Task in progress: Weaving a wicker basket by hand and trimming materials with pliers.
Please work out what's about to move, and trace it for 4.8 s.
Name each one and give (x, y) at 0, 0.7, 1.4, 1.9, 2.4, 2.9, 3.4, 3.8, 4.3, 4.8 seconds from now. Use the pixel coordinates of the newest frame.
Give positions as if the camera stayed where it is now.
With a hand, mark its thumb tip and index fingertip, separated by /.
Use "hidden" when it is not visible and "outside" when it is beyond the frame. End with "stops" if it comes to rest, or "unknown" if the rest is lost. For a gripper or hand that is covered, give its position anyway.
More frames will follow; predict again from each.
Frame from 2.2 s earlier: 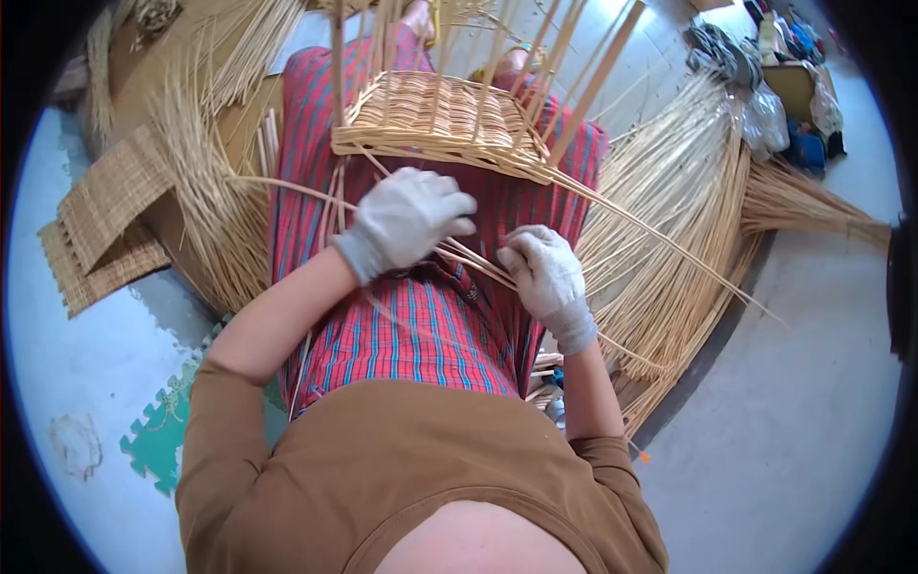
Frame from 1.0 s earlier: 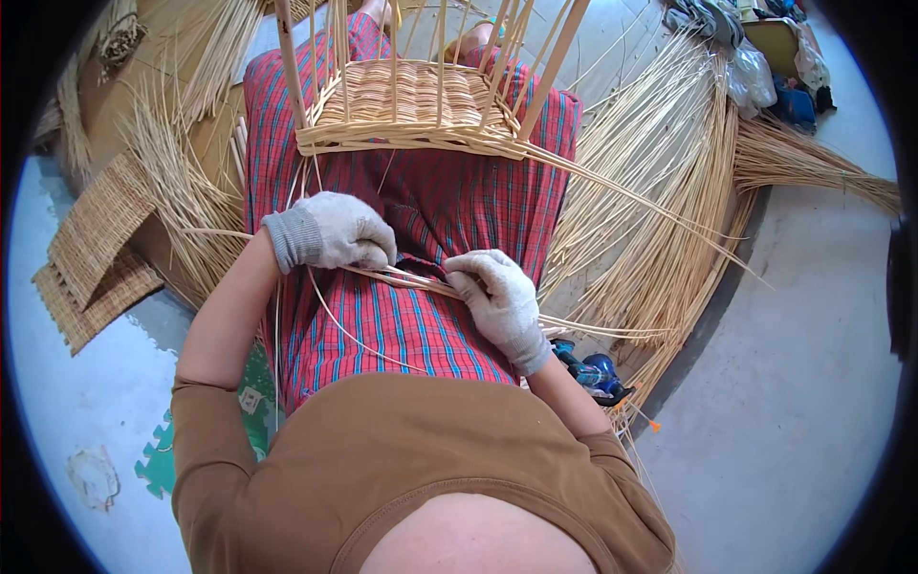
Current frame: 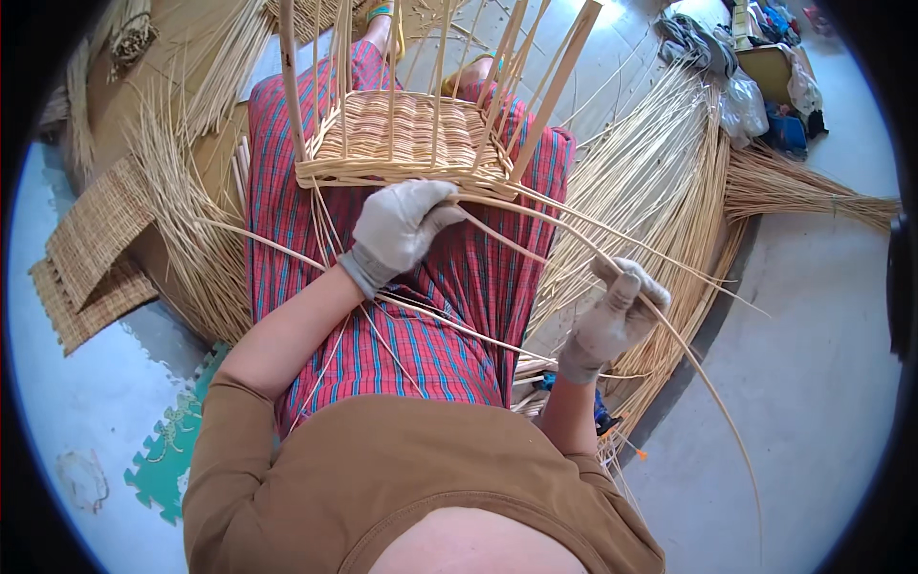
partly woven wicker basket: (410, 139) (410, 139) (410, 139) (410, 139) (406, 137) (398, 135) (388, 139) (398, 134) (387, 138) (381, 134)
long wicker strand: (631, 283) (575, 359) (497, 379) (627, 278) (658, 177) (521, 107) (618, 168) (600, 158) (567, 134) (604, 143)
left hand: (458, 217)/(454, 194) (462, 222)/(444, 208) (444, 222)/(437, 218) (451, 233)/(439, 220) (485, 175)/(485, 163) (475, 162)/(471, 163) (460, 163)/(453, 156) (455, 202)/(452, 136) (456, 194)/(467, 150) (465, 166)/(472, 126)
right hand: (631, 278)/(635, 274) (517, 279)/(541, 278) (441, 269)/(439, 261) (485, 193)/(497, 198) (567, 167)/(576, 166) (533, 69)/(549, 24) (555, 163)/(560, 159) (520, 163)/(509, 145) (512, 135)/(492, 129) (509, 88)/(499, 85)

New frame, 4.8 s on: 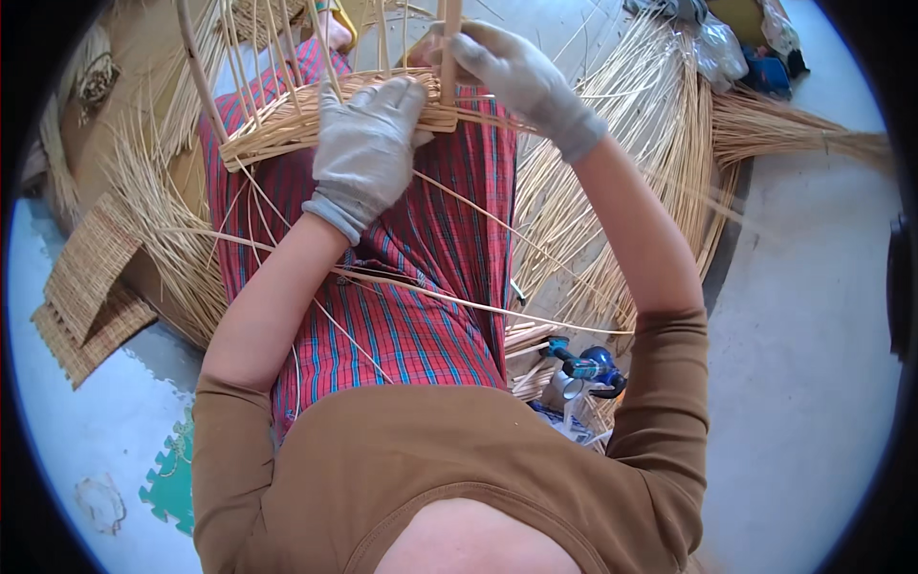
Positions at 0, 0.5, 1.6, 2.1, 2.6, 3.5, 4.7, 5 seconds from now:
partly woven wicker basket: (337, 115) (322, 112) (353, 119) (333, 127) (340, 117) (338, 98) (314, 173) (382, 149)
long wicker strand: (561, 82) (598, 87) (634, 160) (613, 156) (639, 136) hidden hidden hidden
left hand: (420, 129)/(420, 87) (415, 121)/(405, 80) (397, 70)/(380, 44) (411, 72)/(398, 77) (415, 96)/(406, 105) (420, 142)/(420, 110) (275, 268)/(264, 226) (320, 253)/(310, 210)
right hand: (448, 42)/(442, 44) (403, 24)/(424, 35) (423, 144)/(447, 107) (407, 157)/(437, 121) (441, 138)/(441, 131) (479, 147)/(480, 94) (435, 199)/(473, 161) (488, 193)/(503, 185)

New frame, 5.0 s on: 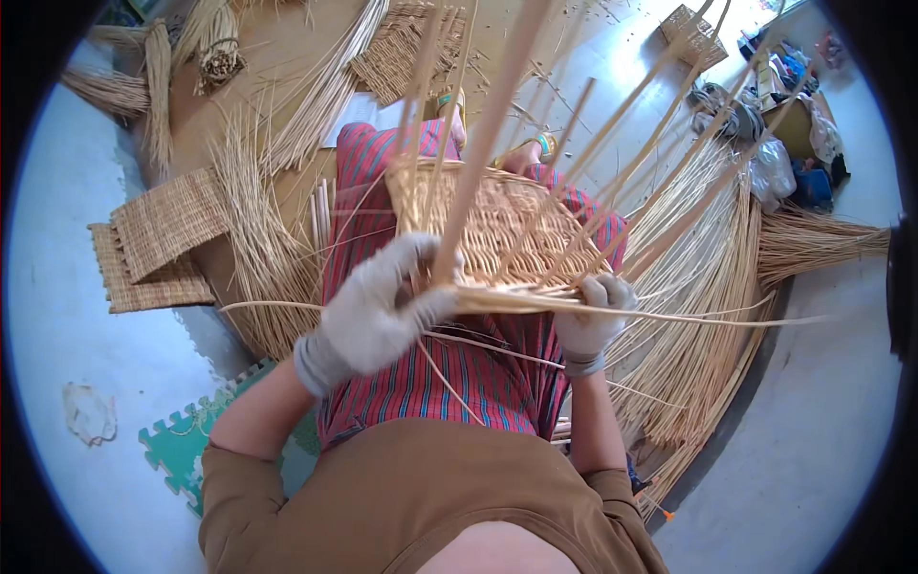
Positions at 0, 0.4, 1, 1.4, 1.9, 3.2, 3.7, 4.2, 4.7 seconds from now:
partly woven wicker basket: (495, 230) (483, 196) (481, 206) (487, 210) (485, 210) (473, 204) (477, 204) (476, 208) (464, 200)
left hand: (444, 291)/(443, 257) (410, 218)/(410, 201) (416, 222)/(413, 207) (419, 217)/(413, 211) (419, 226)/(416, 210) (427, 221)/(413, 221) (438, 214)/(402, 207) (411, 209)/(398, 202) (464, 234)/(472, 214)
right hand: (564, 285)/(578, 279) (503, 265)/(529, 234) (511, 215)/(533, 193) (438, 160)/(446, 108) (436, 204)/(452, 211) (470, 133)/(482, 80) (475, 214)/(490, 170) (461, 235)/(472, 183) (486, 235)/(474, 188)

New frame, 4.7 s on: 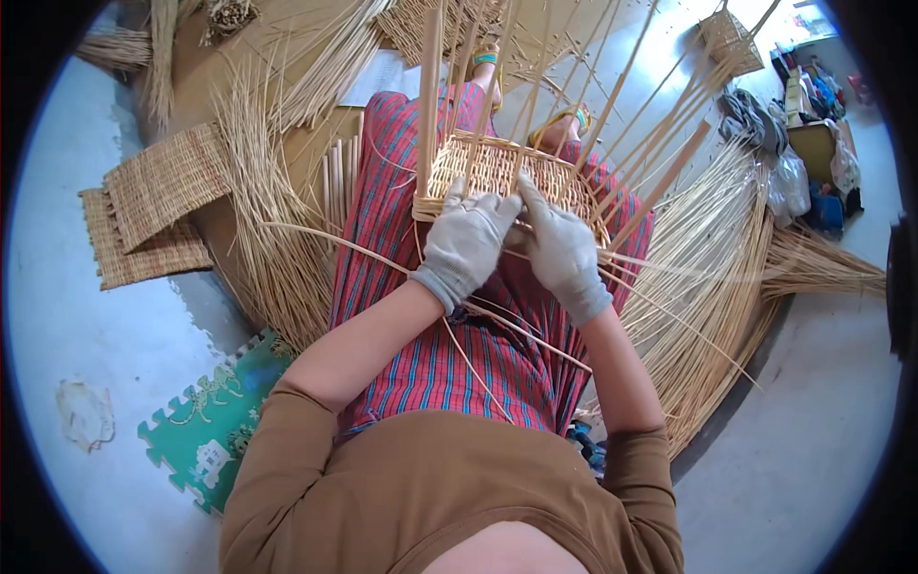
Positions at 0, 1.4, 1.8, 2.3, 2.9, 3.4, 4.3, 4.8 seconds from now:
partly woven wicker basket: (509, 187) (488, 181) (504, 185) (512, 188) (500, 187) (508, 182) stops
long wicker strand: (480, 310) (480, 310) (480, 310) (480, 310) (480, 310) (647, 259) (714, 304) (723, 250)
left hand: (506, 223)/(516, 203) (518, 235)/(544, 215) (533, 227)/(550, 201) (547, 233)/(574, 212) (535, 238)/(554, 223) (514, 253)/(523, 234) (538, 283)/(533, 267) (559, 266)/(574, 226)
right hand: (528, 227)/(524, 176) (533, 102)/(540, 117) (602, 225)/(610, 199) (624, 210)/(626, 199) (567, 151)/(573, 136) (716, 310)/(722, 301) (611, 274)/(621, 270) (592, 229)/(584, 233)

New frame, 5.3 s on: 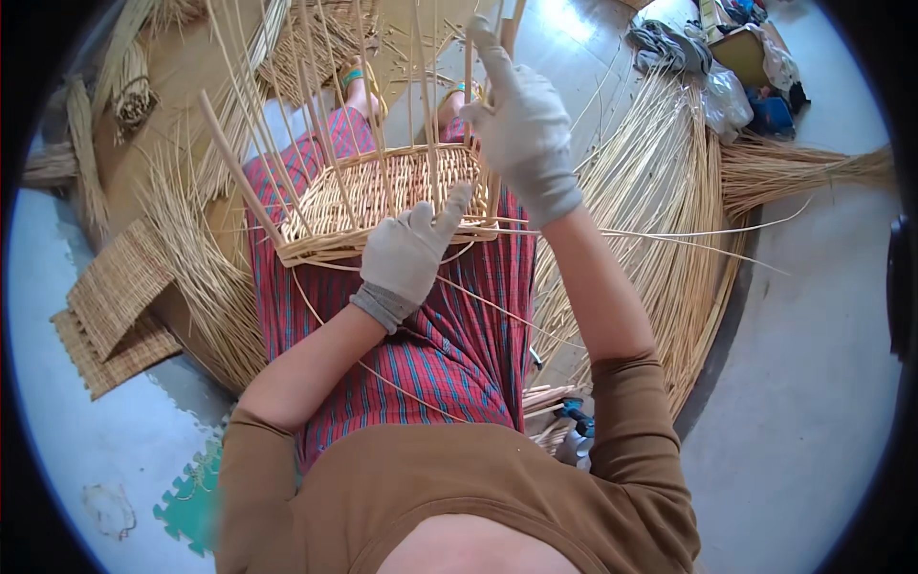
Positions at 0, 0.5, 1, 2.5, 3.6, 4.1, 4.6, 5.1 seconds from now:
partly woven wicker basket: (390, 198) (395, 197) (389, 196) (409, 180) (417, 184) stops
long wicker strand: (480, 108) (619, 244) (612, 208) hidden hidden hidden hidden hidden
left hand: (426, 230)/(465, 187) (446, 246)/(456, 207) (488, 237)/(483, 205) (334, 221)/(327, 199) (334, 201)/(321, 188) (342, 204)/(324, 197) (347, 205)/(327, 200) (346, 223)/(322, 216)
right hand: (472, 112)/(487, 32) (483, 249)/(512, 229) (517, 241)/(506, 222) (418, 230)/(420, 209) (295, 127)/(274, 68) (280, 151)/(244, 65) (342, 246)/(351, 160) (377, 220)/(360, 183)

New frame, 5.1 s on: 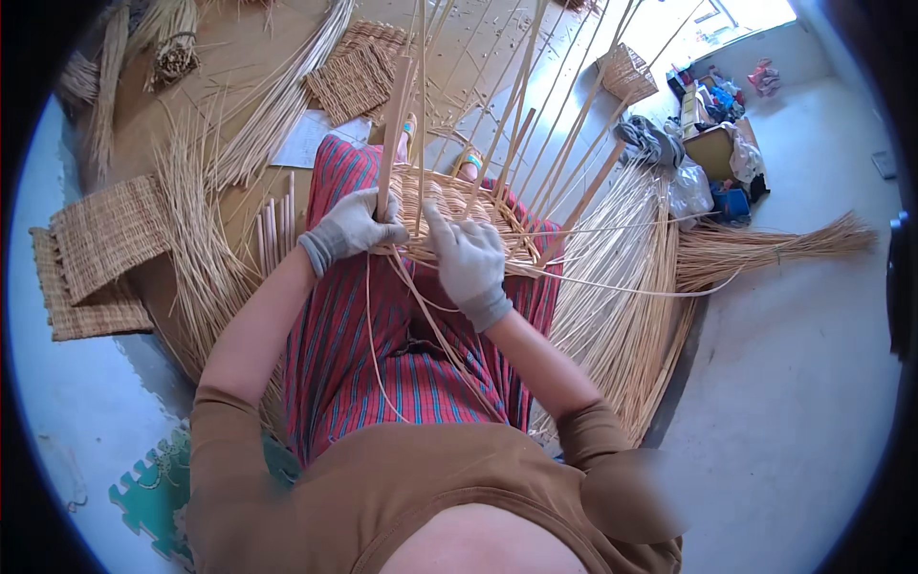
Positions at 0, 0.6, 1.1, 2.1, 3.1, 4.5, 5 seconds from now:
left hand: (407, 234)/(387, 223) (423, 222)/(387, 219) (420, 221)/(385, 221) (391, 195)/(387, 210) (446, 264)/(470, 213) (458, 251)/(480, 225) (453, 250)/(482, 220)
right hand: (441, 238)/(441, 203) (457, 142)/(465, 102) (445, 144)/(459, 97) (445, 259)/(463, 223) (483, 121)/(506, 63) (537, 266)/(508, 281) (534, 199)/(565, 168)

